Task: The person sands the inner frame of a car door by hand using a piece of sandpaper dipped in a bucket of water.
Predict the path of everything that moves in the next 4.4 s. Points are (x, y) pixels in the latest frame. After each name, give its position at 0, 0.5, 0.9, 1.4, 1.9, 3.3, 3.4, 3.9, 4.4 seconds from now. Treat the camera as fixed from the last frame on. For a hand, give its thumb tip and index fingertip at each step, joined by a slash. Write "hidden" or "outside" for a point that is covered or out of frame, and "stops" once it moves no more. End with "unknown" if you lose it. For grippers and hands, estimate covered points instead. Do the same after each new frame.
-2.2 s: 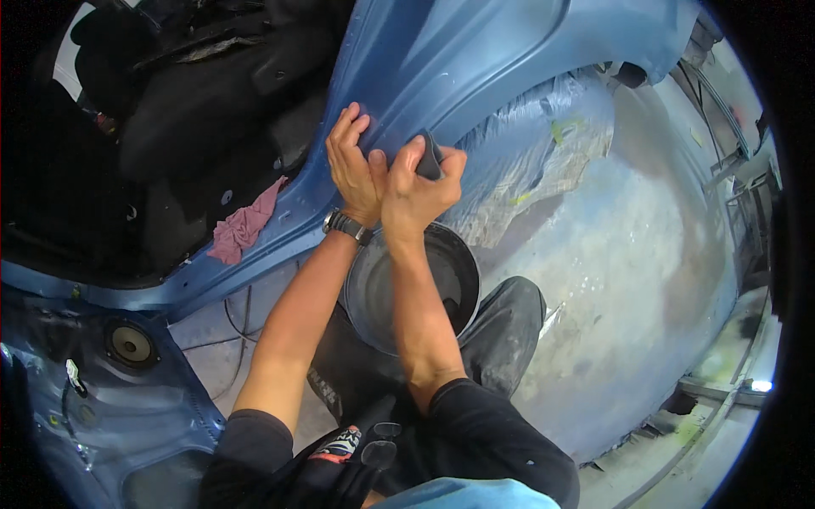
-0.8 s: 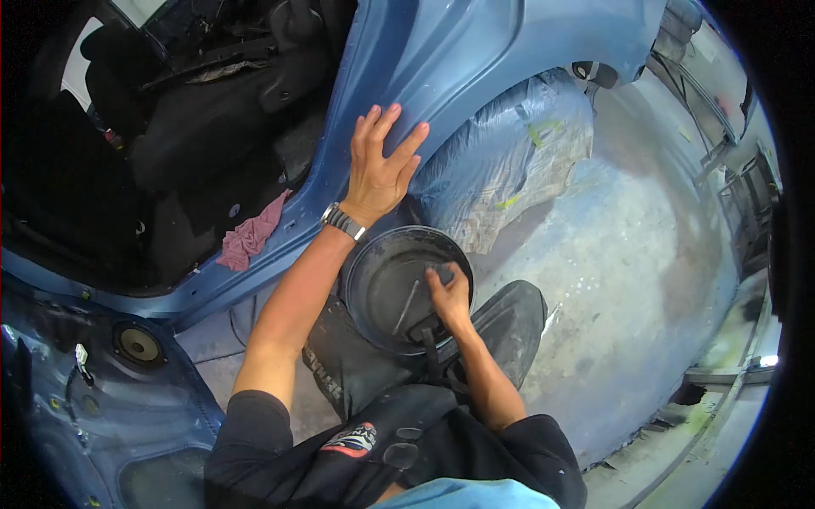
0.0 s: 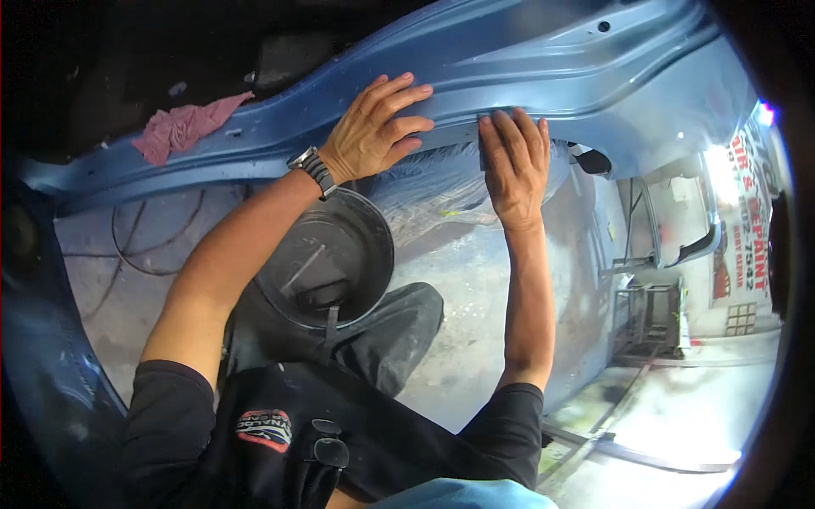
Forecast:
folded dark gray sandpaper: (497, 137) (474, 138) (500, 125) (489, 125) hidden (454, 119) (444, 143) (402, 236) (380, 275)
left hand: (417, 141)/(429, 122) (413, 137)/(423, 119) (418, 140)/(430, 120) (408, 133)/(421, 119) (423, 135)/(458, 120) (374, 152)/(387, 132) (377, 154)/(389, 133) (417, 168)/(442, 117) (471, 166)/(489, 103)
right hand: (482, 144)/(484, 116) (467, 148)/(460, 115) (458, 154)/(455, 123) (461, 152)/(458, 121) (373, 276)/(364, 255) (435, 152)/(426, 127) (469, 146)/(466, 119) (389, 227)/(394, 221) (415, 261)/(377, 252)

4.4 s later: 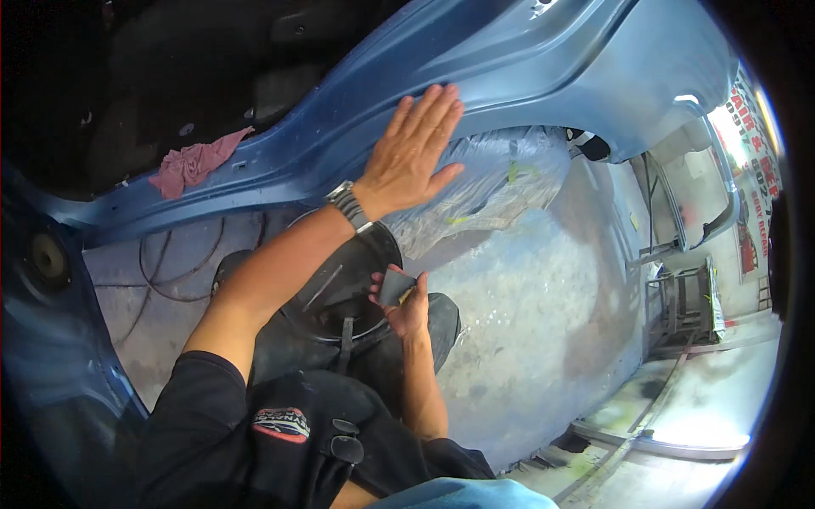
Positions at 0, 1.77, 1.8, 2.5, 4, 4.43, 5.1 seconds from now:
folded dark gray sandpaper: (395, 288) (389, 294) (388, 295) (378, 289) (429, 123) (515, 107) (504, 116)
left hand: (459, 168)/(461, 103) (459, 161)/(490, 98) (447, 165)/(475, 102) (411, 170)/(428, 119) (400, 160)/(396, 122) stops
right hand: (429, 272)/(391, 266) (421, 275)/(380, 271) (421, 276)/(380, 271) (409, 270)/(381, 263) (435, 127)/(426, 121) (484, 113)/(476, 102) (458, 129)/(446, 118)

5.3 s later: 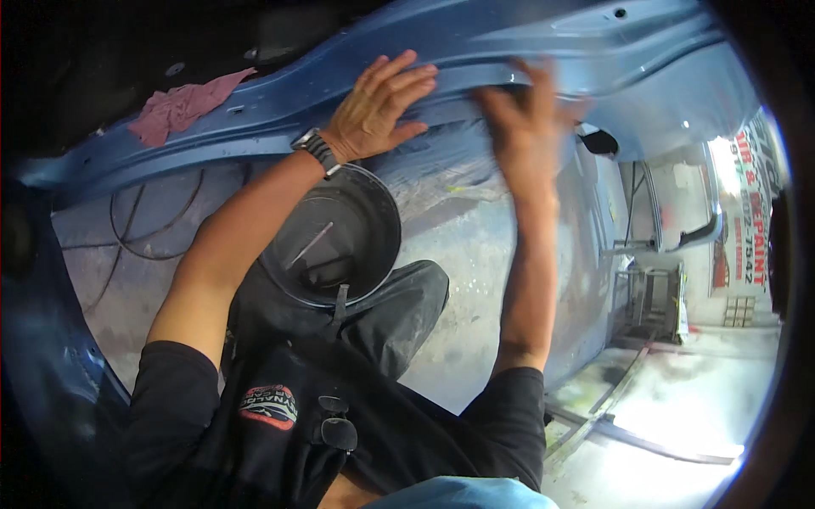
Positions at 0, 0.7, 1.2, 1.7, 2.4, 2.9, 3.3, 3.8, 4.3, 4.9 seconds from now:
folded dark gray sandpaper: (516, 98) (347, 254) (461, 195) (537, 101) (513, 101) (583, 100) (531, 96) (554, 105) (539, 93) hidden
left hand: (423, 126)/(431, 85) (469, 119)/(511, 93) (436, 123)/(470, 95) unknown
right hand: (493, 107)/(488, 94) (354, 259)/(353, 244) (455, 197)/(459, 172) (516, 108)/(511, 90) (512, 110)/(508, 92) (571, 105)/(573, 92) (492, 105)/(492, 93) (514, 105)/(517, 90) (529, 100)/(525, 85) (509, 112)/(515, 81)

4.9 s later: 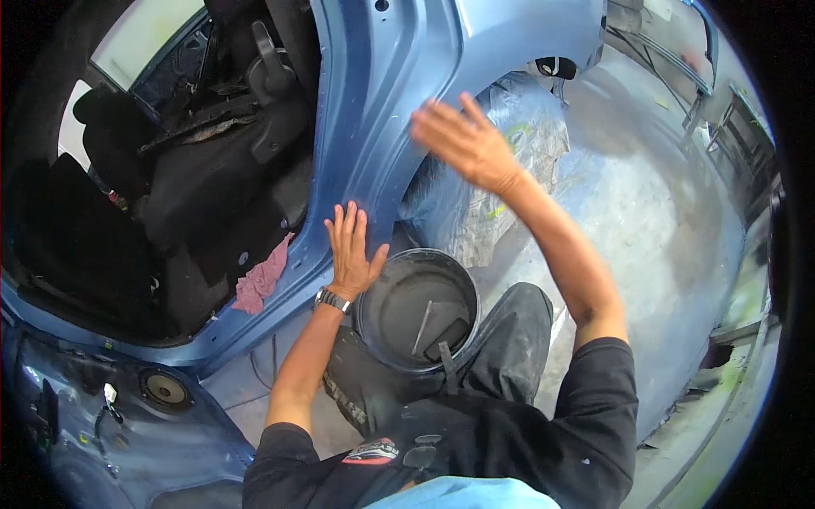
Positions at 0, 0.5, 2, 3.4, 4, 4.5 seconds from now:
left hand: (384, 245)/(362, 210) (395, 204)/(387, 159) (448, 330)/(443, 335) (441, 5)/outside (426, 137)/(393, 59) (430, 125)/(405, 53)
right hand: (447, 135)/(423, 114) (437, 160)/(422, 133) (452, 287)/(450, 281) stops

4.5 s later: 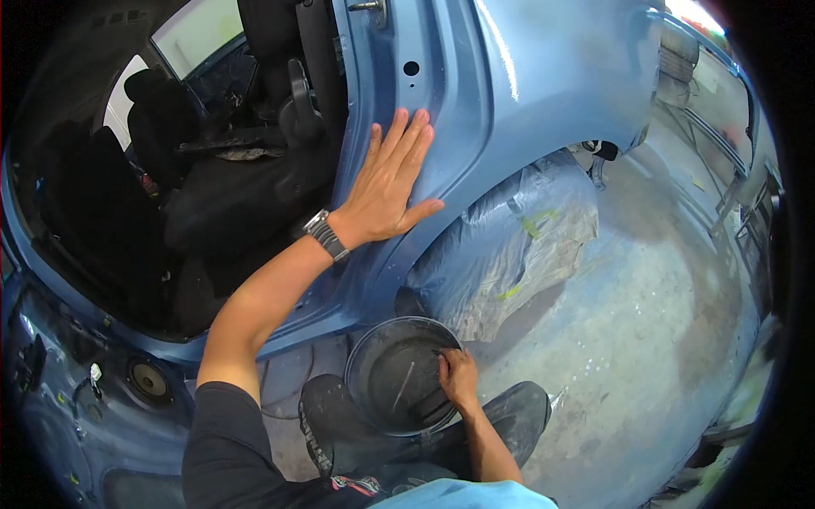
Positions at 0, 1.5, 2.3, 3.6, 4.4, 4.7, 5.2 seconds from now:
folded dark gray sandpaper: (441, 354) hidden (462, 131) (439, 109) (469, 86) (437, 159) (467, 130)
left hand: (443, 207)/(428, 126) (415, 333)/(429, 328) (385, 316)/(388, 310) (383, 311)/(385, 317) (386, 310)/(387, 316) (386, 314)/(386, 317) (383, 316)/(385, 315)
right hand: (442, 360)/(442, 355) (429, 344)/(421, 346) (462, 159)/(436, 126) (395, 144)/(430, 107) (459, 116)/(444, 80) (427, 186)/(420, 156) (439, 166)/(434, 143)

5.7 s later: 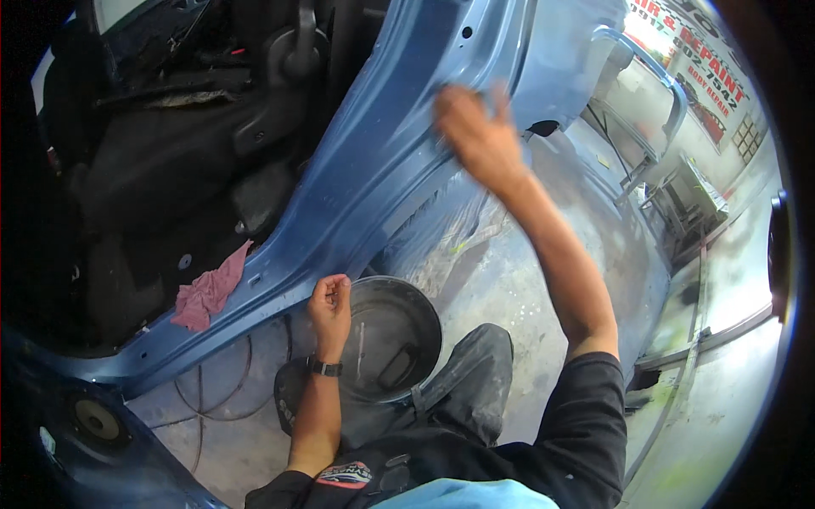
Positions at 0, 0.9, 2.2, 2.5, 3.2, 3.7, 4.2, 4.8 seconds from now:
folded dark gray sandpaper: (466, 107) (487, 80) (396, 346) (395, 345) (390, 350) stops
left hand: (345, 279)/(344, 278) (348, 279)/(345, 276) (431, 150)/(446, 76) (455, 138)/(457, 52) (490, 101)/(473, 18) (476, 140)/(469, 61) unknown
right hand: (447, 126)/(444, 108) (453, 115)/(450, 90) (396, 356)/(394, 349) (396, 355)/(400, 356) stops

